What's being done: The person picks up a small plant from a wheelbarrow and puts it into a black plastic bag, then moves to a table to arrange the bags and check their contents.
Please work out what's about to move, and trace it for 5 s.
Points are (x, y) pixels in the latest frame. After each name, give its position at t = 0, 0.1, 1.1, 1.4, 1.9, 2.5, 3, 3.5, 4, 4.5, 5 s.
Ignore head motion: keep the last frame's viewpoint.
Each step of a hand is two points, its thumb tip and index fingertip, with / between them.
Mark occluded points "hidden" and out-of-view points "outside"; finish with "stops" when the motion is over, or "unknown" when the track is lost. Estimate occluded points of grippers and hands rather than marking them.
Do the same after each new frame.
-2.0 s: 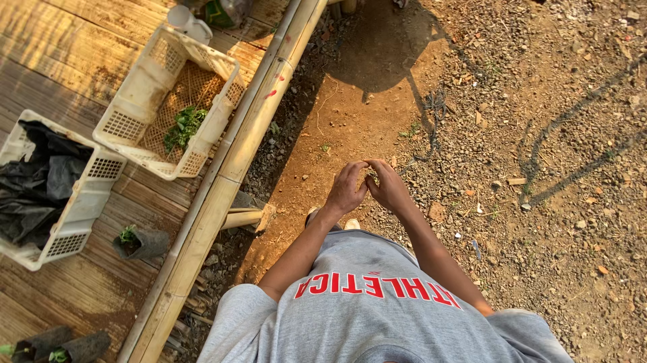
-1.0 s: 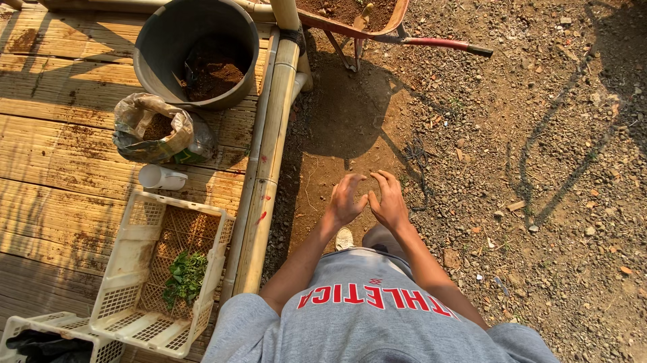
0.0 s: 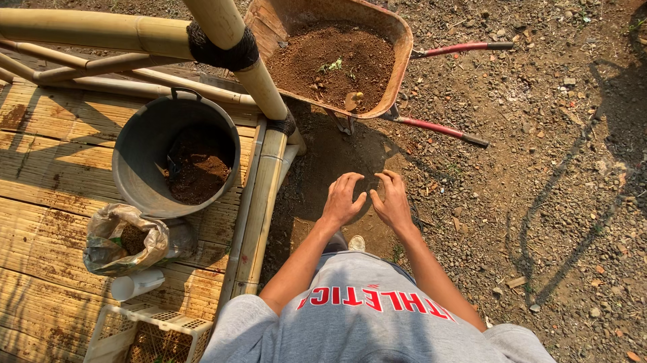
metal trowel with yellow handle: (353, 100) (353, 100) (353, 100) (353, 100) (353, 100) (353, 100) (378, 5) outside outside (380, 38) outside
left hand: (365, 195)/(360, 177) (365, 189)/(362, 171) (353, 126)/(352, 109) (349, 112)/(351, 99) (353, 99)/(352, 84) (378, 45)/(375, 33) (372, 39)/(366, 30) (370, 40)/(365, 30) (370, 39)/(365, 28) (368, 73)/(366, 61) (378, 43)/(374, 30)
right hand: (372, 192)/(378, 174) (370, 187)/(376, 170) (356, 129)/(360, 115) (352, 113)/(355, 101) (358, 93)/(361, 81) (389, 52)/(391, 42) (379, 38)/(387, 35) (383, 38)/(390, 35) (391, 38)/(396, 31) (387, 87)/(392, 87) (400, 43)/(404, 38)

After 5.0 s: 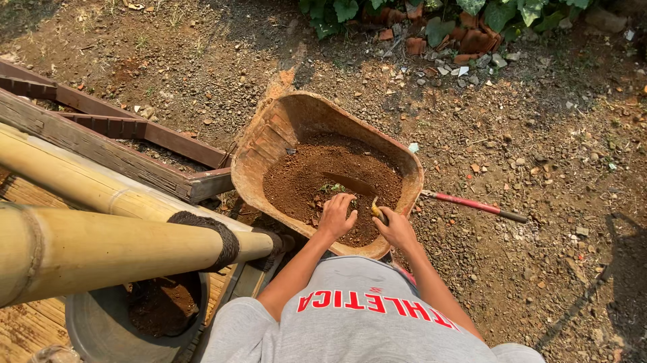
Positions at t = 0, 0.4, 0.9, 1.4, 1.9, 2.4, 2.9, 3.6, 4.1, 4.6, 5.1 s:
metal trowel with yellow handle: (358, 189) (332, 105) (206, 65) (116, 121) (47, 121) outside outside outside outside outside outside
left hand: (354, 212)/(352, 198) (337, 174)/(330, 162) (262, 143)/(248, 134) (207, 170)/(186, 169) (174, 178)/(155, 179) (133, 166)/(113, 165) (92, 159)/(75, 157) (72, 174)/(56, 170) (80, 180)/(67, 176) stops
right hand: (373, 218)/(378, 209) (362, 169)/(363, 158) (281, 132)/(278, 124) (215, 159)/(213, 156) (176, 162)/(180, 160) (123, 143)/(135, 146) (95, 146)/(106, 143) (77, 163)/(83, 163) (83, 165)/(90, 162) (83, 172)/(91, 168) (93, 175)/(99, 170)

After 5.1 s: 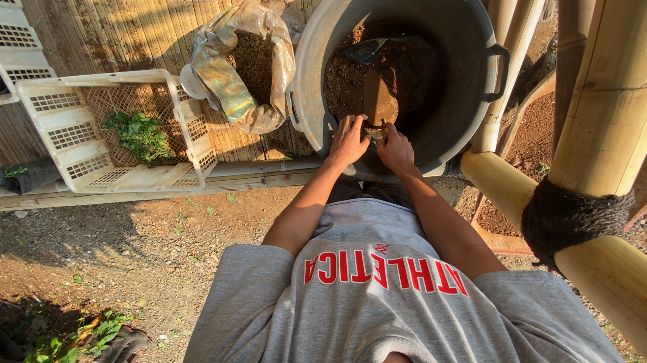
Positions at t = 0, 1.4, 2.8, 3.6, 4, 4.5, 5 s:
metal trowel with yellow handle: (380, 104) (362, 99) (415, 125) (501, 196) (426, 239) (347, 356) outside
left hand: (368, 138)/(363, 116) (362, 144)/(359, 122) (414, 170)/(403, 145) (482, 224)/(467, 202) (440, 263)/(415, 253) (378, 356)/(354, 357) outside
right hand: (380, 140)/(388, 126) (368, 128)/(371, 112) (442, 170)/(441, 144) (545, 242)/(531, 215) (485, 266)/(461, 239) (390, 357)/(371, 340) outside

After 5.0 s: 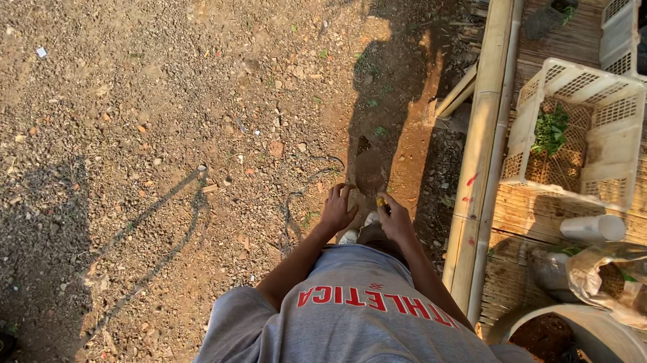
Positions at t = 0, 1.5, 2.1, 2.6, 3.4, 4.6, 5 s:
metal trowel with yellow handle: (371, 173) (361, 24) outside outside outside outside outside
left hand: (357, 206)/(354, 186) (350, 58)/(346, 43) outside outside outside outside outside
right hand: (379, 207)/(380, 193) (372, 49)/(371, 42) outside outside outside outside outside

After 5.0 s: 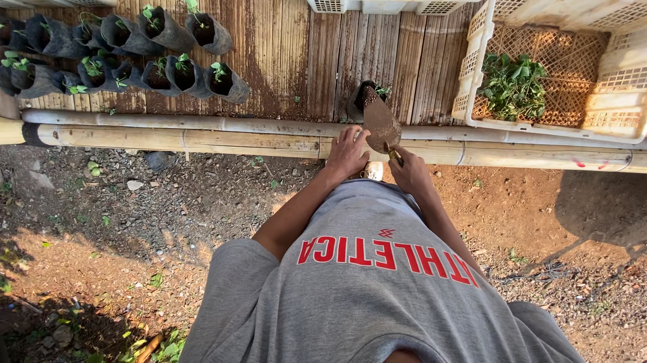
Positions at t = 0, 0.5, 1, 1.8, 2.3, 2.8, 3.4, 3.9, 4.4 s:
metal trowel with yellow handle: (381, 125) (381, 129) (384, 129) (385, 88) (347, 134) (331, 146) (312, 165) (327, 188) (404, 260)
left hand: (367, 155)/(366, 133) (367, 154)/(363, 133) (367, 155)/(364, 134) (365, 143)/(360, 118) (353, 175)/(346, 151) (342, 190)/(331, 166) (322, 208)/(312, 185) (326, 224)/(322, 201) (373, 276)/(383, 255)
right hand: (392, 158)/(393, 147) (392, 163)/(394, 149) (392, 163)/(395, 148) (396, 136)/(398, 120) (360, 179)/(364, 160) (349, 188)/(352, 166) (329, 209)/(332, 187) (329, 236)/(338, 215) (383, 297)/(395, 281)

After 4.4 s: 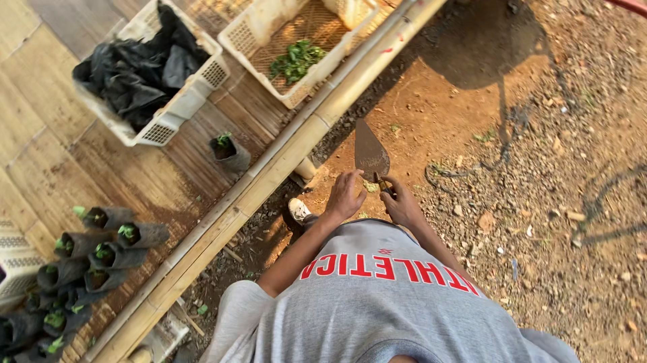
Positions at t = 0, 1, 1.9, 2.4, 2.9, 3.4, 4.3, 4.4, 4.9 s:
metal trowel with yellow handle: (371, 156) (412, 120) (456, 67) (496, 26) (499, 32) (514, 5) outside outside outside
left hand: (366, 191)/(358, 170) (396, 149)/(405, 133) (435, 99)/(440, 86) (469, 67)/(478, 53) (477, 57)/(483, 45) (481, 28)/(489, 17) (486, 5)/outside (489, 3)/outside outside
right hand: (381, 194)/(382, 179) (400, 153)/(409, 146) (447, 97)/(452, 91) (484, 58)/(491, 53) (482, 60)/(492, 56) (491, 31)/(503, 28) (501, 4)/(506, 2) (502, 4)/(509, 2) (506, 2)/(512, 4)

